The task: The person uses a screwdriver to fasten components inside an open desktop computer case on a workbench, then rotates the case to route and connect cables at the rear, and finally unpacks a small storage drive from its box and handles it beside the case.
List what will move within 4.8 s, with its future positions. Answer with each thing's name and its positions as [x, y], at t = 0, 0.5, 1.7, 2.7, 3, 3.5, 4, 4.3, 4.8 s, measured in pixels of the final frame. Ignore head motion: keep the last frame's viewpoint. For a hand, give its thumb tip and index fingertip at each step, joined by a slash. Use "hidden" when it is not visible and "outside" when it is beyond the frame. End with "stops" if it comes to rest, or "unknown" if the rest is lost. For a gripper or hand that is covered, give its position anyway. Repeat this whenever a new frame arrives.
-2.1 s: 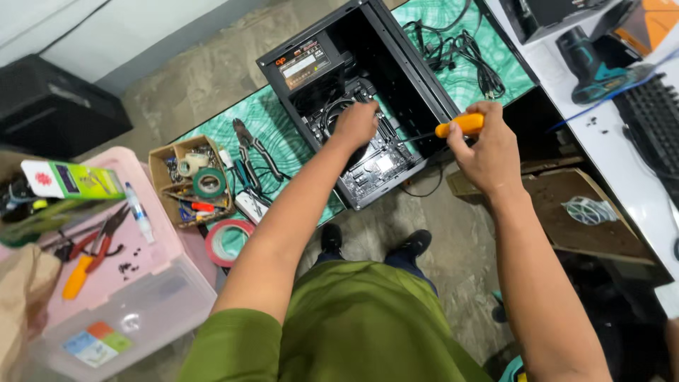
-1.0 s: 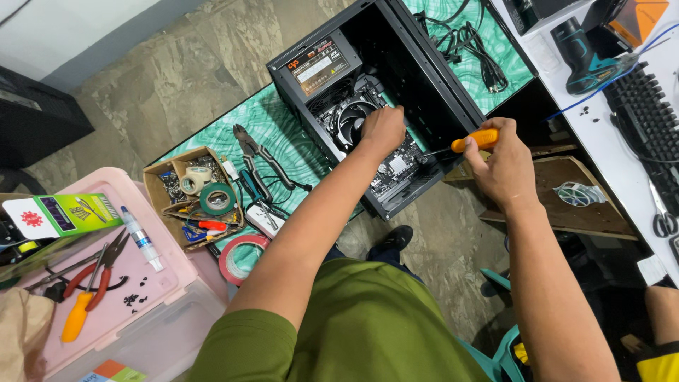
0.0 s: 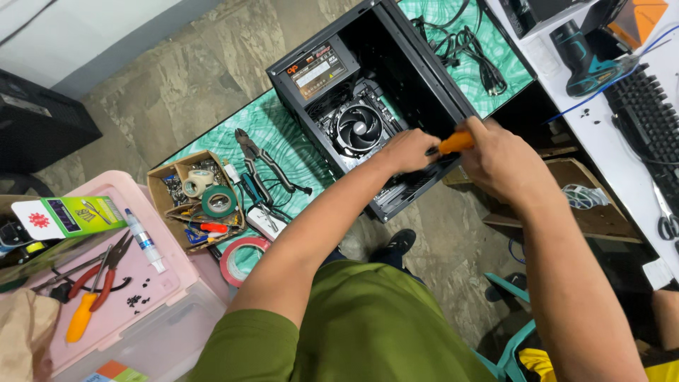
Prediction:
long orange-handled screwdriver: [448, 145] [440, 138] [452, 155] [434, 156] [436, 136] [481, 77] [467, 62] [455, 58] [470, 43]
left hand: [440, 156]/[440, 150] [436, 154]/[436, 150] [448, 166]/[444, 163] [436, 166]/[435, 162] [429, 163]/[418, 157] [345, 126]/[347, 112] [330, 137]/[334, 136] [322, 124]/[322, 118] [335, 93]/[332, 85]
right hand: [447, 153]/[466, 132] [439, 146]/[461, 124] [459, 160]/[480, 146] [438, 144]/[466, 134] [440, 147]/[448, 123] [500, 71]/[509, 50] [490, 47]/[504, 27] [489, 37]/[501, 14] [508, 23]/[523, 5]

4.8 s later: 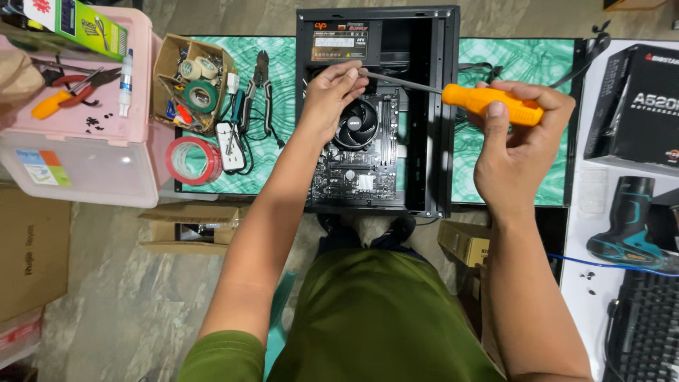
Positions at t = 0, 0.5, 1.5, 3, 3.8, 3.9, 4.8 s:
long orange-handled screwdriver: [454, 94] [474, 92] [466, 97] [428, 71] [413, 65] [410, 65] [424, 56]
left hand: [355, 71]/[360, 64] [371, 64]/[379, 56] [395, 64]/[405, 58] [359, 61]/[360, 50] [356, 57]/[356, 46] [355, 57]/[357, 47] [381, 72]/[388, 66]
right hand: [497, 99]/[522, 91] [522, 99]/[549, 91] [513, 116]/[540, 106] [436, 61]/[452, 44] [415, 55]/[427, 35] [411, 56]/[421, 36] [428, 46]/[446, 30]

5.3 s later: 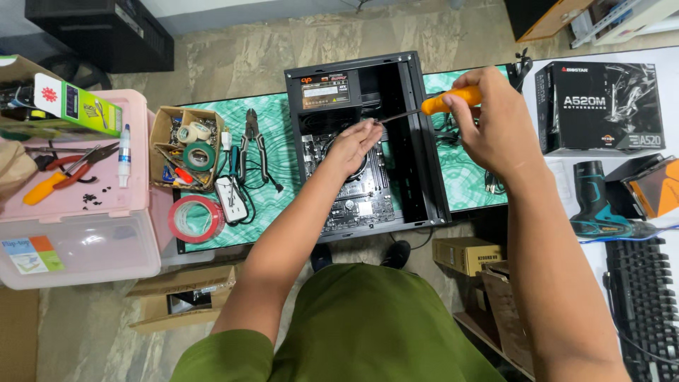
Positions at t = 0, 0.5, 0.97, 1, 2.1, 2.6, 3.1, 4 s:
long orange-handled screwdriver: [431, 106] [434, 109] [431, 110] [431, 110] [423, 118] [424, 116] [424, 118] [400, 101]
left hand: [371, 120]/[377, 118] [369, 116]/[376, 111] [369, 115]/[375, 109] [368, 115]/[374, 109] [368, 115]/[370, 112] [366, 113]/[370, 109] [370, 117]/[373, 107] [356, 127]/[342, 116]
right hand: [448, 97]/[463, 84] [453, 103]/[467, 90] [451, 106]/[467, 92] [451, 107]/[467, 92] [439, 118]/[451, 103] [441, 117]/[452, 102] [439, 121]/[449, 104] [404, 95]/[412, 81]

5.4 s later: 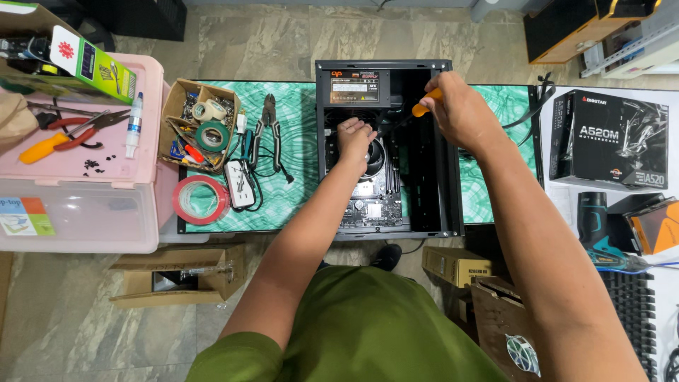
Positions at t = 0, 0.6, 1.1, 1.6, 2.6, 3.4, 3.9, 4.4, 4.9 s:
long orange-handled screwdriver: [422, 107] [410, 118] [418, 116] [420, 109] [419, 110] [418, 116] [478, 122] [497, 132] [287, 151]
left hand: [371, 123]/[357, 114] [384, 125]/[386, 113] [411, 120]/[406, 108] [413, 117]/[405, 111] [415, 115]/[408, 106] [411, 119]/[407, 112] [397, 108]/[394, 109] [393, 90]/[385, 103] [262, 127]/[259, 117]
right hand: [423, 100]/[432, 88] [402, 110]/[423, 96] [397, 96]/[423, 89] [401, 95]/[415, 85] [408, 107]/[414, 86] [405, 110]/[413, 89] [393, 106]/[407, 84] [395, 99]/[402, 61] [344, 94]/[346, 57]

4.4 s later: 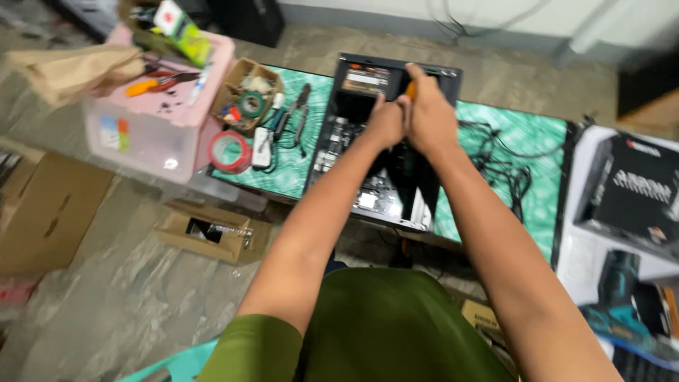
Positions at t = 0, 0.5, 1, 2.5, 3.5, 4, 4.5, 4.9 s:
long orange-handled screwdriver: [410, 92] [252, 82] [267, 125] [278, 110] [278, 110] hidden hidden hidden
black desktop computer case: [384, 143] [384, 143] [384, 143] [419, 132] [384, 108] [368, 115] stops
bundle of black power supply cables: [486, 154] [486, 154] [486, 154] [486, 154] [486, 154] [438, 189] [427, 178] [420, 175]
left hand: [416, 99]/[409, 112] [288, 104]/[289, 97] [296, 151]/[296, 142] [361, 99]/[370, 75] [363, 68]/[372, 48] [406, 210]/[403, 208] [430, 185]/[424, 181] [421, 194]/[415, 186]
right hand: [402, 100]/[412, 65] [349, 81]/[355, 49] [345, 151]/[347, 138] [433, 179]/[489, 173] [362, 232]/[370, 222] [423, 204]/[443, 192] [442, 202]/[433, 211] [466, 187]/[469, 180]

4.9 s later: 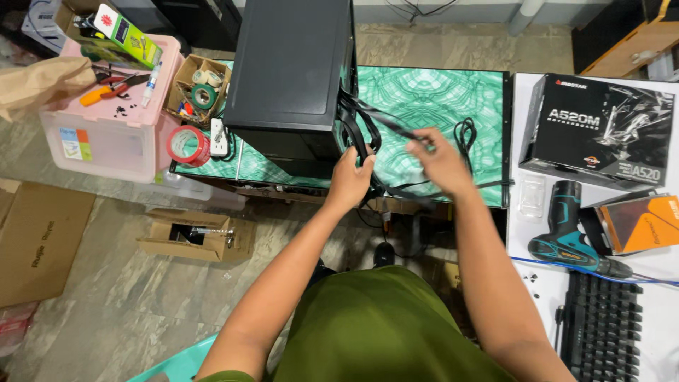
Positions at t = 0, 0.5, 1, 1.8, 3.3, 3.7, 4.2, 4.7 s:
bundle of black power supply cables: [361, 136] [354, 145] [345, 145] [327, 141] stops
left hand: [371, 158]/[366, 151] [363, 164]/[363, 160] [360, 166]/[356, 167] [344, 168]/[321, 184] [332, 169]/[331, 179] [329, 169]/[324, 183] stops
right hand: [409, 143]/[413, 138] [369, 222]/[373, 202] [402, 127]/[387, 139] [352, 126]/[353, 135] [364, 165]/[373, 176] [377, 162]/[394, 167] [385, 155]/[377, 160] [375, 178]/[387, 179]

